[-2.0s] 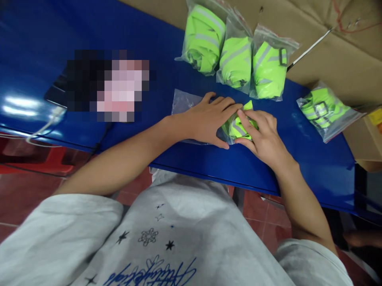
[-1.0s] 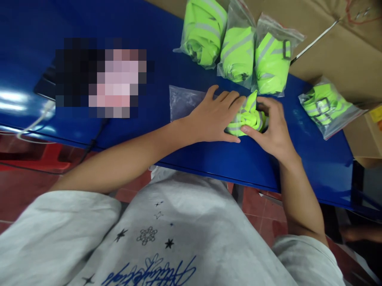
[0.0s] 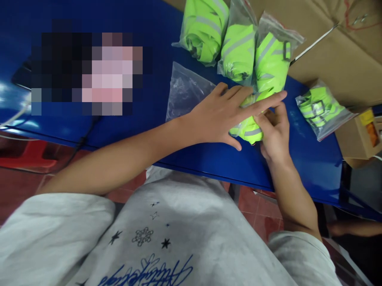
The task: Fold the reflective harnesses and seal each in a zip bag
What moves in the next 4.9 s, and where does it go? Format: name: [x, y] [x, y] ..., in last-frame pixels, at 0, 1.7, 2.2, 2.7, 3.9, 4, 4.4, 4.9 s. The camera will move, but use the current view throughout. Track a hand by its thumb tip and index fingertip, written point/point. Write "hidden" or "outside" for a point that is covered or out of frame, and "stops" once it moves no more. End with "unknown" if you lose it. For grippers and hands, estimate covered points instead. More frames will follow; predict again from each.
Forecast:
neon green reflective harness: [248, 123] [223, 101] [232, 107] [241, 142] stops
clear zip bag: [196, 97] [206, 93] [236, 108] [253, 128] [251, 128] [250, 129] stops
left hand: [234, 139]/[278, 99] [246, 132]/[276, 128] [273, 159]/[320, 182] [273, 127]/[285, 82] [264, 103]/[264, 100] [264, 106]/[265, 102] [263, 98]/[262, 99] [260, 104]/[263, 100]

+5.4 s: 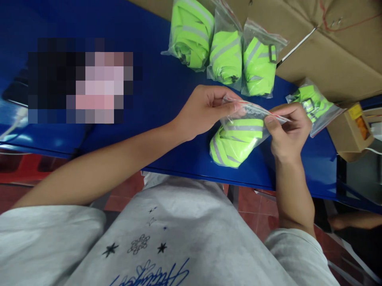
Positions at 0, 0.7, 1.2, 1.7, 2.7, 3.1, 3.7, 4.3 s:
neon green reflective harness: [235, 142] [234, 149] [232, 150] [226, 155] stops
clear zip bag: [241, 133] [239, 140] [237, 142] [230, 148] stops
left hand: [247, 107]/[247, 106] [251, 113]/[247, 115] [248, 116]/[245, 115] [244, 123]/[242, 124] [247, 122]/[246, 121] [244, 122]/[244, 122] [243, 124]/[242, 124] [245, 125]/[245, 125]
right hand: [266, 115]/[269, 117] [258, 121]/[260, 122] [253, 123]/[255, 124] [248, 127]/[249, 129] [243, 128]/[245, 125] [244, 128]/[245, 126] [243, 128]/[245, 127] [243, 128]/[245, 129]

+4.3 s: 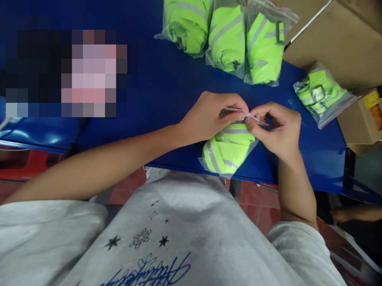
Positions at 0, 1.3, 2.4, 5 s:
neon green reflective harness: [227, 149] [230, 141] [244, 99] [299, 84]
clear zip bag: [230, 143] [233, 135] [248, 90] [305, 77]
left hand: [248, 116]/[248, 115] [236, 104]/[241, 108] [240, 80]/[233, 38] unknown
right hand: [246, 120]/[248, 120] [257, 111]/[257, 115] [265, 98]/[258, 96] unknown

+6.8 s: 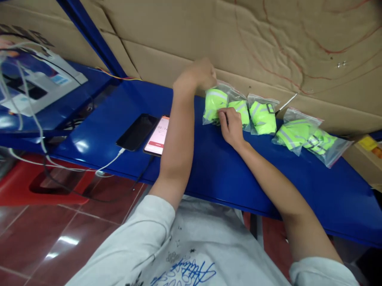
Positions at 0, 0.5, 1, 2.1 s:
bagged neon green harness: [215, 104] [229, 125] [224, 129] [224, 137]
left hand: [215, 86]/[213, 87] [250, 124]/[249, 130] [266, 132]/[265, 135] [242, 148]/[240, 150]
right hand: [219, 113]/[216, 115] [259, 104]/[249, 115] [257, 131]/[256, 133] [241, 146]/[239, 149]

